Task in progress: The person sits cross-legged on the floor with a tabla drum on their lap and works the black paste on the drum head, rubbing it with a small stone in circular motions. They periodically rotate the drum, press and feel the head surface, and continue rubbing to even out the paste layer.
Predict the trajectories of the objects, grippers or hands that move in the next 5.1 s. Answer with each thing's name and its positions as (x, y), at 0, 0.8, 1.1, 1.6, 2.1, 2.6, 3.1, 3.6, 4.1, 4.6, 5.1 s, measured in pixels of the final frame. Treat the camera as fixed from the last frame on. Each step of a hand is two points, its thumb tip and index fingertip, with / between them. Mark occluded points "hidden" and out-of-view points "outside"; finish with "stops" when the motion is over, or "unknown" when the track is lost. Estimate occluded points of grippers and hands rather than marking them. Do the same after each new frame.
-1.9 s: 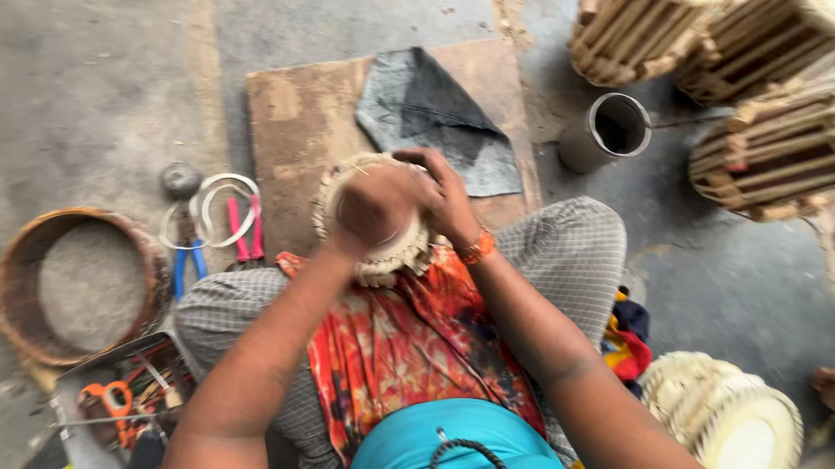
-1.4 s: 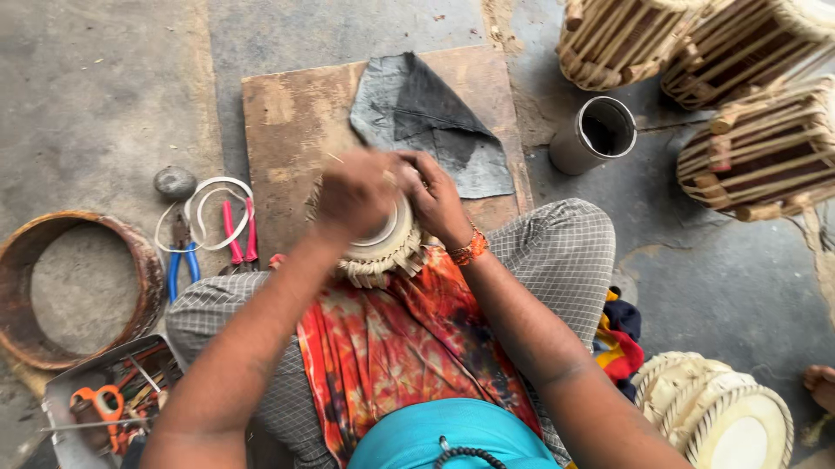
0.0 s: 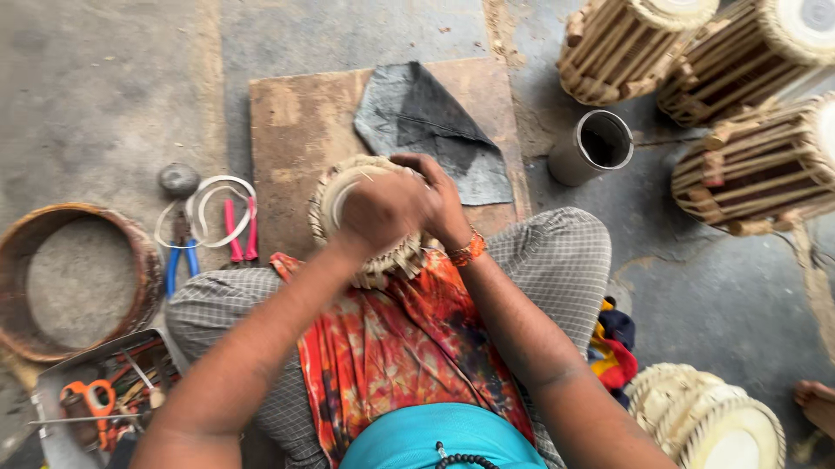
left hand: (410, 185)/(401, 187) (409, 176)/(404, 179) (423, 196)/(403, 196) (400, 169)/(389, 172) (406, 172)/(393, 177) (405, 179)/(400, 181) (394, 161)/(377, 167) (423, 197)/(403, 195) (386, 154)/(375, 157) (412, 175)/(394, 174) (395, 157)/(384, 162)

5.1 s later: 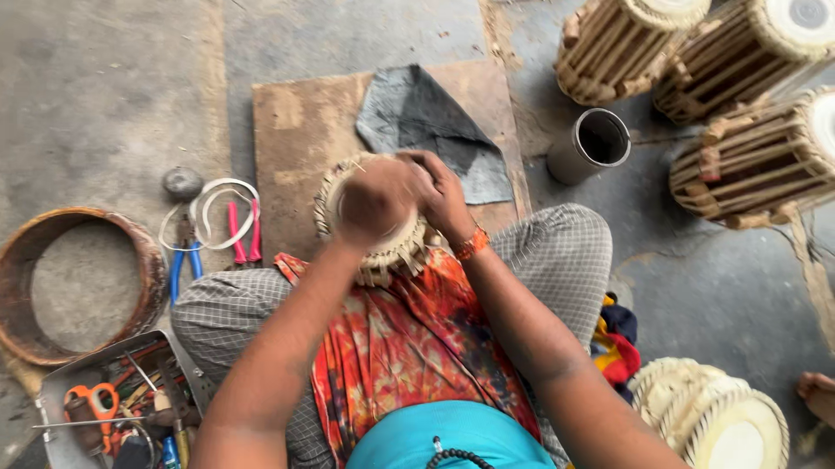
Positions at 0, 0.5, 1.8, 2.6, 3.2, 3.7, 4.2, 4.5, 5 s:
small tabla drum with braided rim: (372, 223) (377, 226) (374, 225) (386, 215) (377, 208) (374, 227) (382, 212) (382, 209) (374, 223)
left hand: (403, 157)/(392, 163) (414, 155)/(396, 160) (410, 163)/(412, 162) (353, 149)/(359, 163) (336, 149)/(344, 142) (349, 155)/(357, 157) (340, 154)/(343, 164) (340, 159)/(340, 167) (343, 150)/(340, 163)
right hand: (410, 168)/(403, 157) (413, 170)/(405, 154) (410, 171)/(407, 153) (337, 209)/(331, 195) (329, 235)/(329, 223) (365, 205)/(364, 190) (334, 221)/(340, 208) (336, 233)/(342, 218) (337, 206)/(338, 190)

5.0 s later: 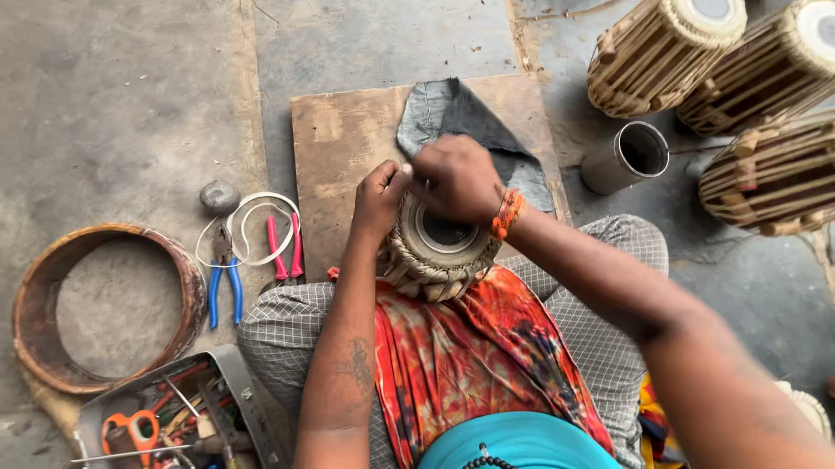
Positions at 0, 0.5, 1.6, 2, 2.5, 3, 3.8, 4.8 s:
small tabla drum with braided rim: (438, 237) (449, 221) (439, 239) (440, 238) (450, 219) (442, 235) (448, 221) (445, 225)
right hand: (412, 220)/(415, 205) (442, 203)/(450, 195) (406, 207)/(413, 191) (408, 220)/(414, 204) (420, 250)/(426, 238) (425, 197)/(441, 192) (424, 222)/(435, 210) (413, 237)/(411, 227)

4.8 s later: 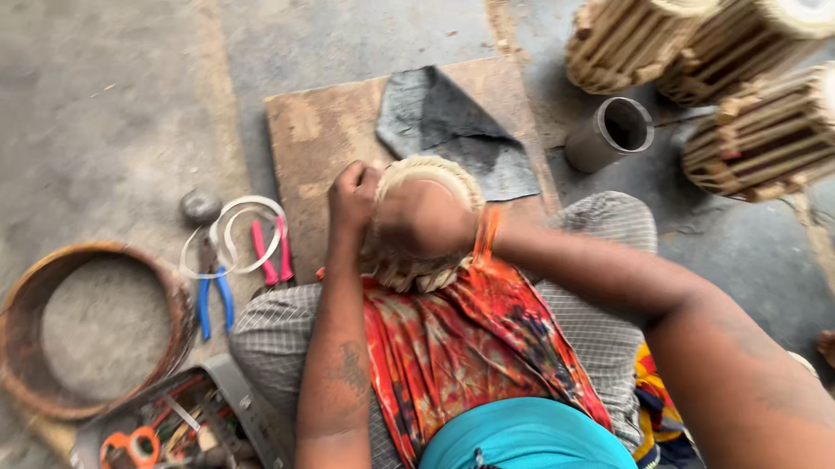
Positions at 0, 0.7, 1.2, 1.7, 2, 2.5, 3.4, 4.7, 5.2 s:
small tabla drum with braided rim: (425, 219) (426, 217) (427, 228) (424, 219) (420, 228) (426, 222) (435, 207) stops
left hand: (373, 165)/(372, 178) (374, 169)/(373, 175) (379, 165)/(372, 181) (372, 168)/(374, 172) (367, 168)/(361, 176) (388, 160)/(403, 161) (391, 164)/(399, 166) (407, 177)/(420, 166) (391, 171)/(401, 160)
right hand: (393, 234)/(389, 224) (391, 248)/(404, 229) (397, 222)/(411, 201) (391, 240)/(391, 225) (392, 229)/(396, 211) (379, 225)/(385, 215) (405, 242)/(401, 226) (402, 258)/(408, 249) (400, 250)/(402, 245)

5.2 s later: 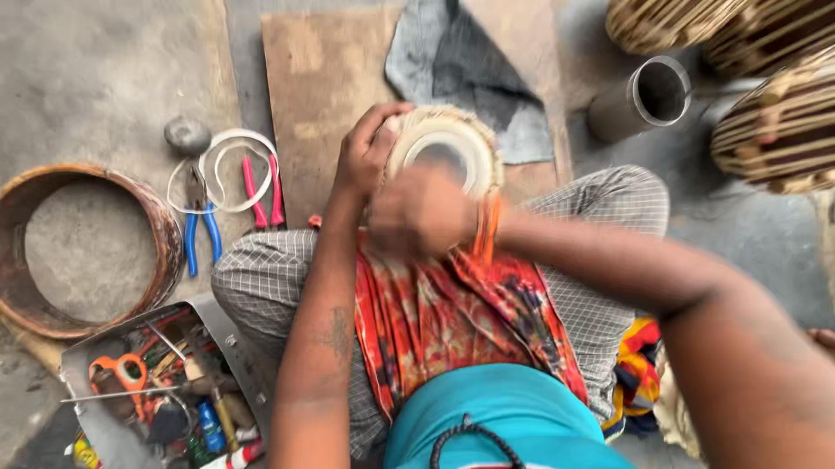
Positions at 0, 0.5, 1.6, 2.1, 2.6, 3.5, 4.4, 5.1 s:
small tabla drum with braided rim: (440, 167) (443, 184) (443, 184) (438, 178) (431, 176) (437, 172) stops
smooth black rubbing stone: hidden (538, 181) (437, 309) (388, 240) (392, 241) (387, 243) (392, 244) (409, 268)
left hand: (390, 120)/(403, 108) (439, 248)/(419, 195) (455, 295)/(447, 283) (412, 239)/(358, 195) (422, 238)/(380, 208) (412, 239)/(366, 195) (421, 240)/(380, 197) (428, 256)/(409, 246)
right hand: (391, 210)/(394, 204) (557, 124)/(547, 139) (440, 236)/(430, 190) (457, 212)/(453, 164) (443, 188)/(437, 136) (446, 221)/(430, 180) (540, 183)/(512, 127) (526, 187)/(514, 122)

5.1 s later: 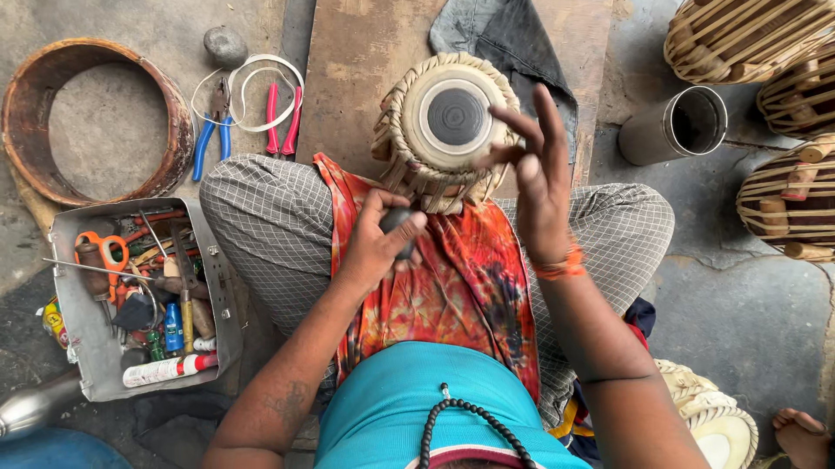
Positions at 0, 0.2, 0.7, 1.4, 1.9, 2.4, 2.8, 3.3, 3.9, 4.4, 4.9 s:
smooth black rubbing stone: (398, 228) (389, 195) (410, 178) (426, 221) (391, 186) (434, 223) (392, 190) (414, 179) (380, 173) (403, 199) (385, 195)
left hand: (419, 220)/(404, 207) (412, 189)/(398, 167) (432, 177)/(419, 142) (443, 224)/(430, 193) (411, 183)/(394, 152) (452, 225)/(438, 193) (406, 189)/(396, 162) (439, 185)/(429, 148) (400, 172)/(384, 138) (421, 199)/(404, 172) (406, 194)/(388, 166)
right hand: (528, 159)/(536, 93) (446, 181)/(446, 133) (454, 172)/(462, 117) (491, 112)/(500, 62) (493, 170)/(506, 101) (497, 110)/(504, 63) (442, 181)/(441, 134) (452, 171)/(448, 123) (450, 174)/(455, 117) (475, 144)/(480, 88) (451, 181)/(456, 122)

